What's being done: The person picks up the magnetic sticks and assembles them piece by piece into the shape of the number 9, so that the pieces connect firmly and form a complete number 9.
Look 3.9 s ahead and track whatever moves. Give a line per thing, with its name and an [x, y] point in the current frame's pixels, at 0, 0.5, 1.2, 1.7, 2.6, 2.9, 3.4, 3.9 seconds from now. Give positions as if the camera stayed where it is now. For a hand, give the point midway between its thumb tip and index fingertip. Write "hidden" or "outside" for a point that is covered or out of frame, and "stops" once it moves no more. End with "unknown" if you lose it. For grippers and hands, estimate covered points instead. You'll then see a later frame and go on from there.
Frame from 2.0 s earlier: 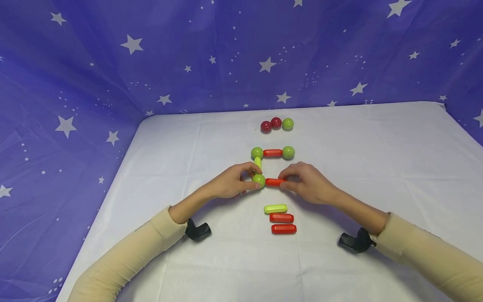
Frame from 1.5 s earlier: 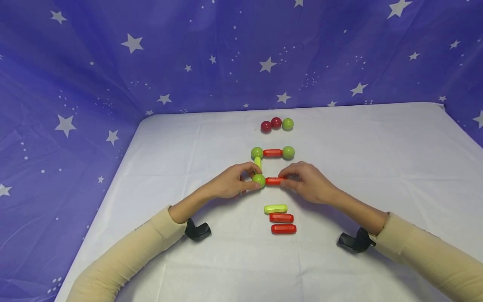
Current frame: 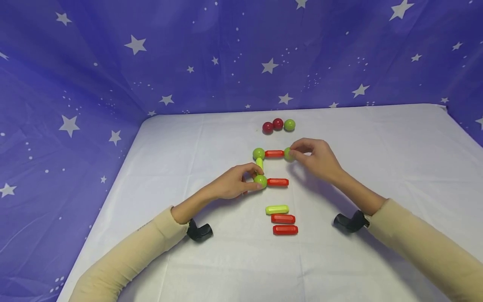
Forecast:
green magnetic ball: [290, 125] [290, 125] [290, 125] [289, 125] [289, 126] [290, 127] [293, 133] [295, 142]
right hand: [289, 153] [293, 141] [292, 125] [287, 122] [290, 124] [290, 124] [292, 130] [294, 140]

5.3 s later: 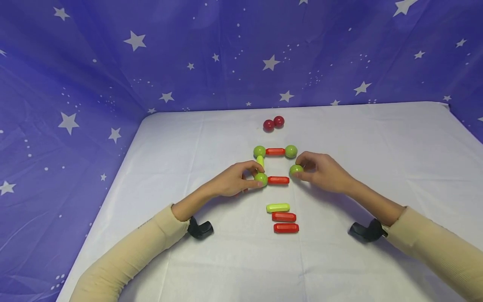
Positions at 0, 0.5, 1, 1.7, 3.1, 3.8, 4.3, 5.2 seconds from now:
yellow-green magnetic stick: [278, 208] [278, 208] [278, 208] [278, 208] [278, 208] [278, 207] [283, 207] [307, 201]
right hand: [294, 173] [294, 179] [294, 181] [293, 181] [286, 196] [281, 205] [285, 208] [306, 204]

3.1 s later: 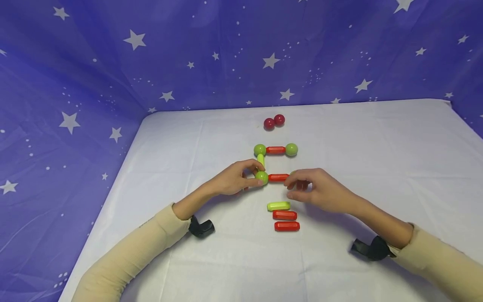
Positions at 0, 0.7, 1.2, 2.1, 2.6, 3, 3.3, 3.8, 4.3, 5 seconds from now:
yellow-green magnetic stick: [278, 206] [279, 206] [283, 205] [307, 199] [307, 193] [306, 181] [306, 180] [306, 177] [304, 166] [296, 157]
right hand: [286, 194] [282, 204] [286, 206] [306, 202] [305, 192] [304, 179] [304, 177] [304, 175] [302, 164] [295, 155]

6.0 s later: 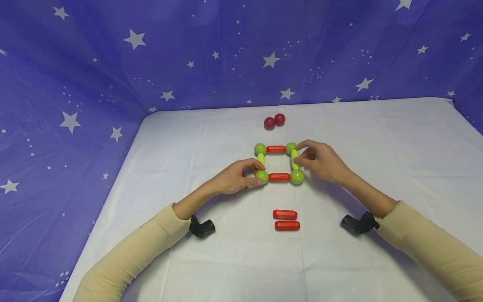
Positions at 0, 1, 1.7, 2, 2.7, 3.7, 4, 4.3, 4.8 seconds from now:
red magnetic stick: [285, 215] [285, 215] [285, 215] [285, 215] [285, 215] [285, 215] [285, 214] [286, 214] [303, 207]
right hand: [294, 157] [293, 159] [293, 159] [292, 159] [300, 170] [285, 214] [285, 215] [286, 214] [303, 207]

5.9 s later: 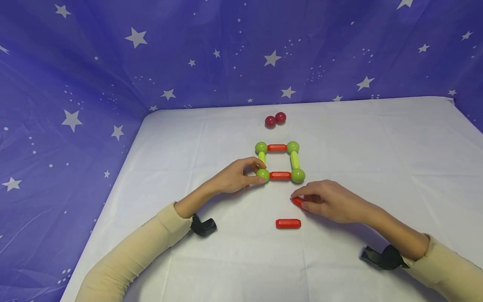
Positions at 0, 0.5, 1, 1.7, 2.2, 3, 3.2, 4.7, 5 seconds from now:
red magnetic stick: [301, 205] [302, 201] [304, 197] [305, 192] [301, 194] stops
right hand: [297, 204] [298, 200] [300, 196] [302, 189] [299, 194] [299, 194] [298, 194] [281, 116] [282, 117]

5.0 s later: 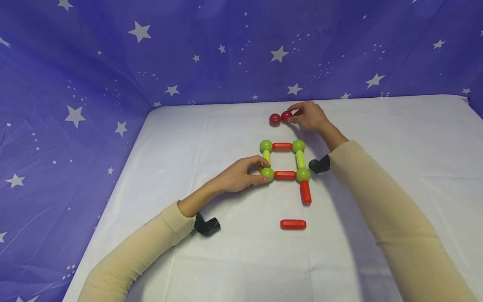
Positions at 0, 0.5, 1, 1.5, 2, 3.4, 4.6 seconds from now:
dark red magnetic ball: [287, 117] [288, 117] [288, 117] [292, 117] [293, 120] [295, 126] [298, 143]
right hand: [288, 115] [289, 116] [290, 116] [293, 117] [293, 118] [294, 126] [298, 144]

